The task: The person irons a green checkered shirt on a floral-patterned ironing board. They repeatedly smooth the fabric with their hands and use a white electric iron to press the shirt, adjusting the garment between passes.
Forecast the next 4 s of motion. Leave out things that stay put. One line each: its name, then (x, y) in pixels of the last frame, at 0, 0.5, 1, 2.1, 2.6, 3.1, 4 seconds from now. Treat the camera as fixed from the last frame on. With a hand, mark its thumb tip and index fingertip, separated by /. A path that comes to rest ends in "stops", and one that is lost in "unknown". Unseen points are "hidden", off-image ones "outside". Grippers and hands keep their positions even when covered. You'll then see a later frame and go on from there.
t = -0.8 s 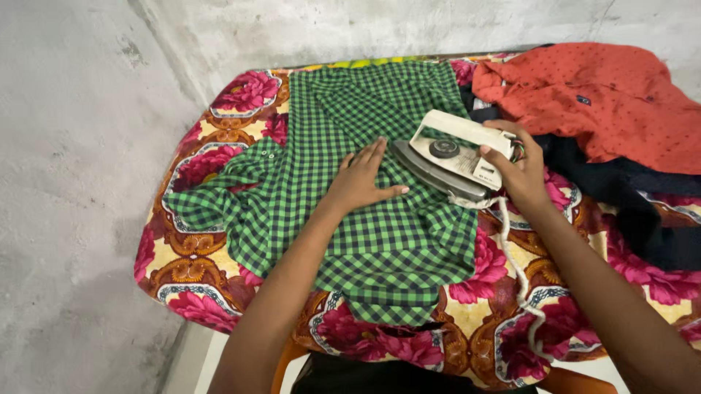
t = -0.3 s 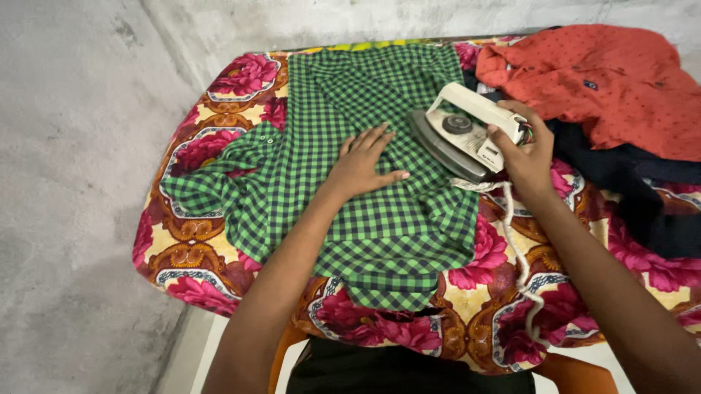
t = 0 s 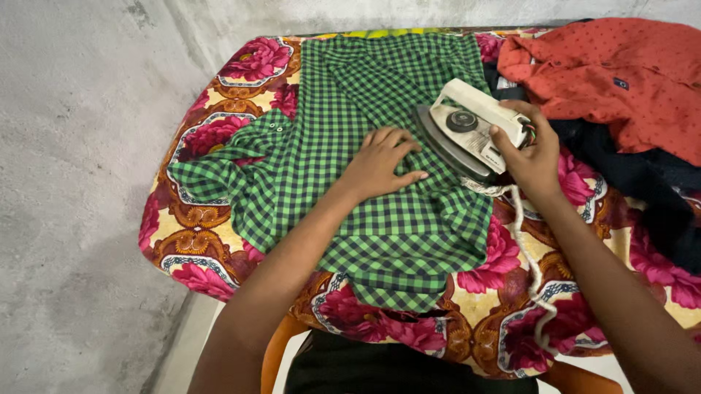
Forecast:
white electric iron: (471, 131) (497, 124) (481, 137) stops
left hand: (424, 179)/(415, 151) (443, 180)/(436, 160) (426, 230)/(428, 203) (249, 207)/(293, 254) (288, 226)/(303, 265) (286, 224)/(305, 264) (298, 226)/(302, 261)
right hand: (496, 129)/(506, 108) (519, 122)/(531, 102) (525, 123)/(549, 95) (572, 241)/(501, 266) (556, 250)/(496, 281) (546, 246)/(493, 287) (545, 234)/(505, 285)

